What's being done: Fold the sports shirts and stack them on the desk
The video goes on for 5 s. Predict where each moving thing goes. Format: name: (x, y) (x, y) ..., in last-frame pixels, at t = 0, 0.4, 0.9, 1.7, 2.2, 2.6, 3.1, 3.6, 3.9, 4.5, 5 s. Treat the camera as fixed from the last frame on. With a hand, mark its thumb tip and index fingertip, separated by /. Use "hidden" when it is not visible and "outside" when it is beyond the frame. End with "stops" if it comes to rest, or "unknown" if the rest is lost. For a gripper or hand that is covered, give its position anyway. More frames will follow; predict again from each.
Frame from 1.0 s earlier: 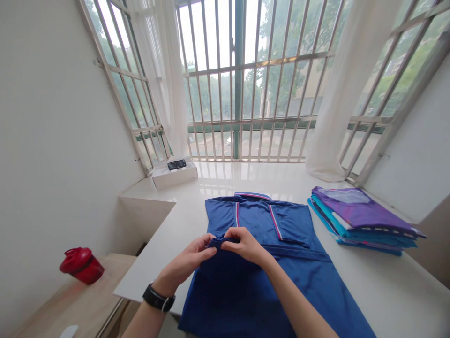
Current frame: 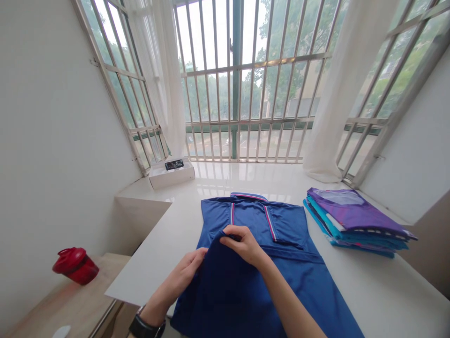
left hand: (210, 257)/(218, 258) (187, 316)/(194, 302) (185, 316)/(188, 292) (211, 240)/(214, 232) (213, 232)/(212, 235) (213, 232)/(212, 234) (211, 233)/(208, 235) (211, 238)/(207, 236) (211, 235)/(205, 235) stops
right hand: (219, 239)/(222, 243) (223, 231)/(222, 234) (207, 231)/(208, 229) (308, 233)/(304, 233) (305, 253)/(309, 255) (306, 251)/(312, 257) (308, 247)/(319, 259) (305, 254)/(309, 255) (306, 255)/(312, 258) (306, 252)/(312, 256) (308, 250)/(312, 254)

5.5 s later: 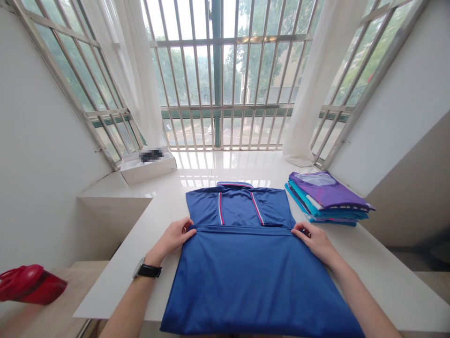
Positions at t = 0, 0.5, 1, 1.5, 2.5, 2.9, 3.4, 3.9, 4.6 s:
navy blue polo sports shirt: (249, 256) (248, 258) (248, 257) (248, 257) (244, 248) (244, 262) (244, 261) (244, 251) (245, 259)
left hand: (196, 230)/(194, 229) (197, 229)/(195, 228) (196, 230)/(195, 228) (196, 230)/(195, 228) (215, 240)/(211, 221) (211, 258)/(209, 233) (212, 257)/(209, 233) (211, 254)/(211, 230) (210, 250)/(209, 229)
right hand: (291, 230)/(294, 232) (293, 236)/(294, 232) (294, 232)/(297, 233) (293, 231)/(296, 232) (272, 239)/(277, 222) (275, 256)/(279, 233) unknown

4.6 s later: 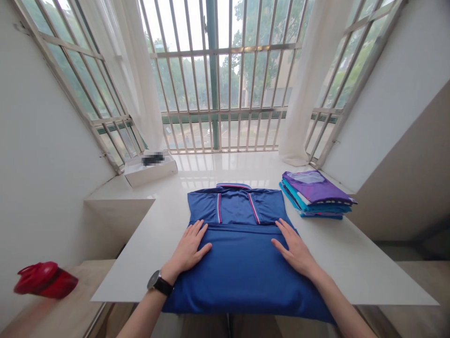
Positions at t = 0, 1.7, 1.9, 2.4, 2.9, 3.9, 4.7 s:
navy blue polo sports shirt: (240, 249) (246, 277) (246, 258) (241, 251) (241, 251) (238, 236) (229, 232)
left hand: (209, 242)/(208, 224) (148, 288)/(157, 283) (180, 218)/(179, 228) (191, 222)/(190, 226) (191, 218)/(189, 222) (204, 235)/(206, 221) (216, 250)/(206, 232)
right hand: (274, 237)/(275, 221) (355, 290)/(344, 279) (303, 223)/(301, 226) (285, 222)/(286, 227) (283, 222)/(284, 226) (252, 245)/(254, 227) (245, 219)/(248, 212)

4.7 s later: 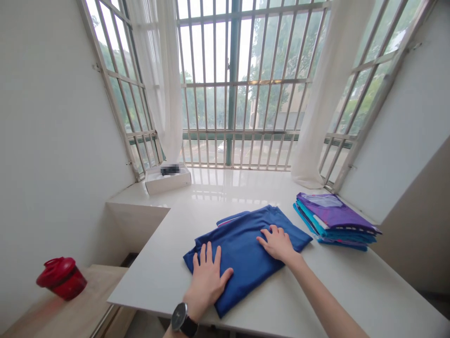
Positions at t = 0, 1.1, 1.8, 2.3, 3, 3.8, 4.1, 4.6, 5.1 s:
navy blue polo sports shirt: (243, 250) (262, 262) (264, 261) (263, 254) (262, 252) (260, 252) (261, 253) (245, 246) (243, 246)
left hand: (229, 266)/(219, 246) (246, 323)/(258, 299) (245, 280)/(248, 278) (250, 282)/(256, 282) (252, 281)/(258, 282) (243, 312)/(250, 309) (238, 306)/(244, 305) (202, 268)/(213, 259) (252, 290)/(242, 261)
right hand: (259, 237)/(261, 231) (283, 335)/(273, 310) outside/(253, 325) (259, 303)/(252, 296) (251, 306)/(242, 299) (290, 317)/(277, 306) (297, 329)/(281, 318) outside (265, 312)/(257, 312)

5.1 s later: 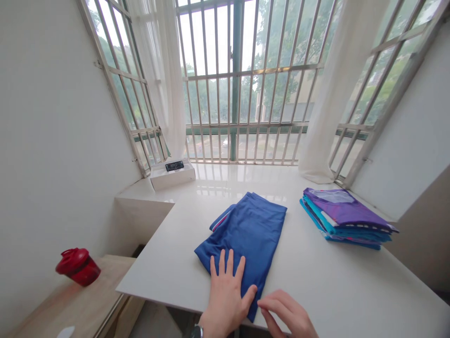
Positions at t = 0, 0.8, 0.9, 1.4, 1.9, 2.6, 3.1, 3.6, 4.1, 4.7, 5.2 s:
navy blue polo sports shirt: (246, 242) (244, 251) (245, 256) (245, 262) (238, 260) (229, 255) (232, 263) (224, 257) (224, 254) (223, 257) (224, 253)
left hand: (254, 287)/(245, 257) (217, 262)/(209, 242) (215, 260)/(211, 239) (215, 246)/(210, 230) (210, 235)/(209, 222) (264, 310)/(265, 275) (203, 238)/(195, 227) (208, 224)/(207, 211) (266, 314)/(263, 300) (273, 308)/(261, 269) (259, 266)/(258, 275)
right hand: (267, 310)/(258, 310) (287, 271)/(289, 255) (290, 281)/(293, 264) (297, 309)/(295, 288) (273, 311)/(270, 301) (282, 284)/(277, 268) (277, 300)/(272, 280) (260, 320)/(257, 294) (276, 307)/(266, 296) (273, 284)/(264, 284) (272, 325)/(265, 298)

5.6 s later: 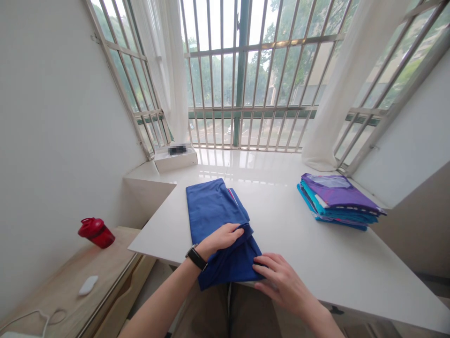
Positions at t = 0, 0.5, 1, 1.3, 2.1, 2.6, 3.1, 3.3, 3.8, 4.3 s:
navy blue polo sports shirt: (219, 225) (219, 226) (218, 225) (219, 227) (221, 227) (226, 241) (224, 240) (225, 234) (223, 228) (226, 228)
left hand: (246, 229)/(246, 240) (246, 236)/(245, 247) (252, 257)/(257, 243) (253, 271)/(259, 253) (227, 281)/(239, 268) (201, 302)/(211, 284) (195, 283)/(203, 275) (198, 260)/(202, 254) (200, 237)/(199, 245) (197, 235)/(195, 249)
right hand: (259, 281)/(252, 269) (253, 268)/(250, 271) (256, 250)/(258, 247) (266, 257)/(257, 255) (250, 282)/(241, 250) (271, 286)/(251, 269) (264, 294)/(246, 273) (259, 263)/(253, 266) (250, 237)/(251, 241) (256, 233)/(260, 238)

